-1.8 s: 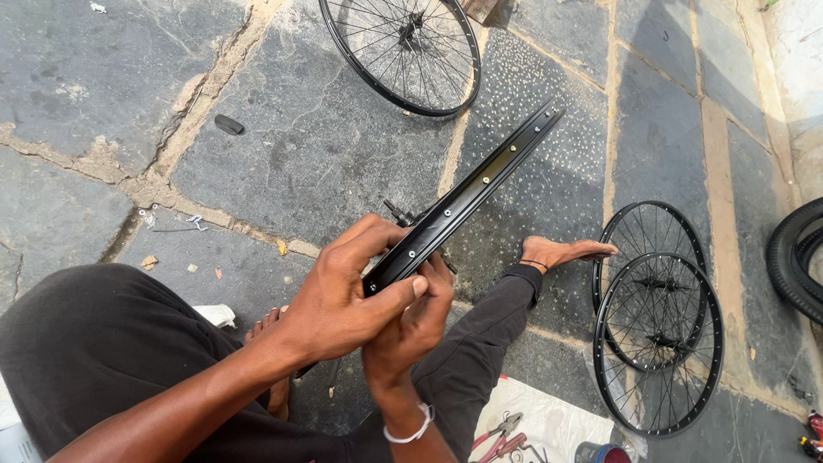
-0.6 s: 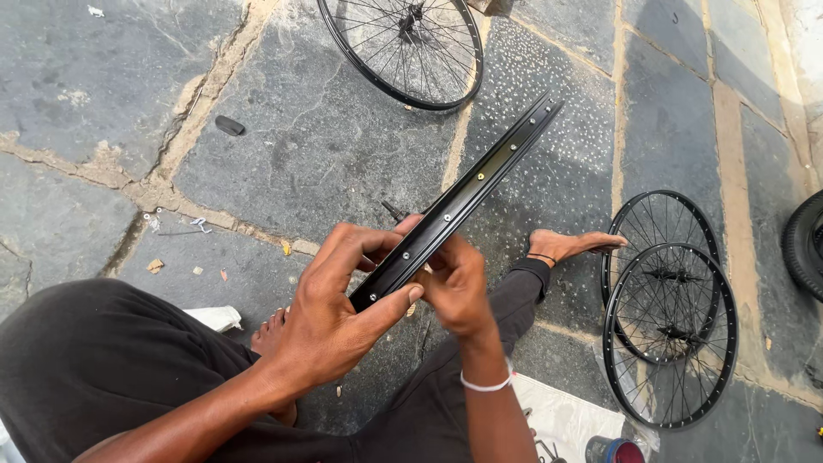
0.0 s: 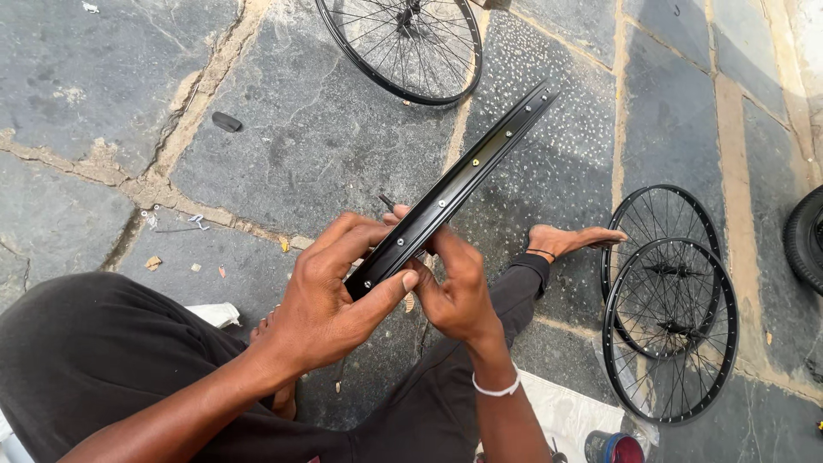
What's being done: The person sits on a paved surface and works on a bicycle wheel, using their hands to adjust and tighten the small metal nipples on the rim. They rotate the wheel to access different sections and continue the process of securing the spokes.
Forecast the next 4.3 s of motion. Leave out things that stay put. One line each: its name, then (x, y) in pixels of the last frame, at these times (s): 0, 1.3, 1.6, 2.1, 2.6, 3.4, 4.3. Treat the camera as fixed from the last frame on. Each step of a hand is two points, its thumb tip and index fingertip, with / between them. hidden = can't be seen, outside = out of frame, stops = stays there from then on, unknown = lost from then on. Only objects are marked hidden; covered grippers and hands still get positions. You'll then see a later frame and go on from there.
black spoked bicycle wheel: (449, 195) (449, 193) (464, 199) (469, 193) (465, 195) (448, 186) (462, 189)
left hand: (412, 279)/(406, 238) (402, 269)/(398, 229) (414, 283)/(405, 246) (423, 275)/(405, 230) (418, 277)/(419, 250) (410, 276)/(407, 223) (423, 264)/(401, 204)
right hand: (411, 266)/(416, 230) (407, 274)/(412, 260) (420, 260)/(429, 234) (411, 237)/(431, 227) (423, 259)/(440, 219) (421, 267)/(450, 231) (430, 261)/(423, 245)

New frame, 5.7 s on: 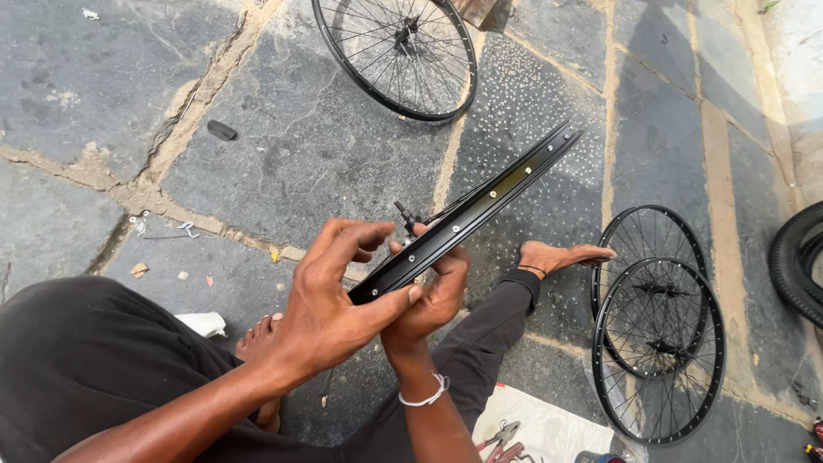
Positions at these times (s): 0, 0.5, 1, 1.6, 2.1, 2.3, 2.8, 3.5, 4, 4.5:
black spoked bicycle wheel: (464, 217) (466, 215) (456, 201) (452, 202) (457, 212) (462, 216) (468, 215) (463, 231) (460, 222) (460, 214)
left hand: (406, 296)/(387, 232) (409, 298)/(414, 239) (409, 283)/(404, 223) (407, 290)/(395, 231) (407, 293)/(398, 249) (410, 301)/(406, 243) (424, 307)/(422, 248) (408, 309)/(399, 263) (415, 312)/(420, 249) (409, 297)/(400, 248)
right hand: (401, 250)/(424, 242) (424, 275)/(430, 227) (394, 248)/(413, 229) (414, 275)/(406, 217) (397, 268)/(398, 243) (402, 257)/(425, 243) (428, 298)/(452, 282) (409, 281)/(420, 256) (419, 303)/(437, 265) (398, 271)/(420, 253)

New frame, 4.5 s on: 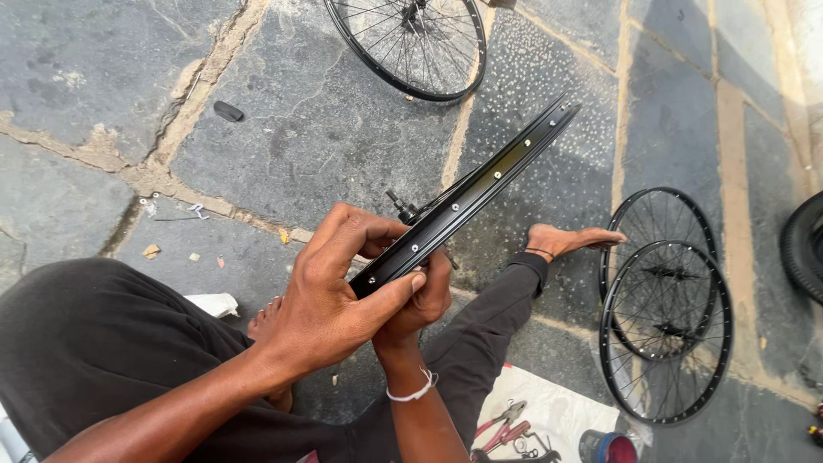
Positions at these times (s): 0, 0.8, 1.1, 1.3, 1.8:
black spoked bicycle wheel: (463, 201) (454, 199) (458, 202) (460, 204) (445, 189)
left hand: (414, 281)/(405, 233) (408, 285)/(396, 251) (404, 282)/(387, 232) (415, 301)/(416, 239) (403, 278)/(406, 230)
right hand: (400, 257)/(422, 240) (400, 273)/(402, 231) (391, 247)/(419, 246) (392, 297)/(420, 269) (420, 270)/(433, 244)

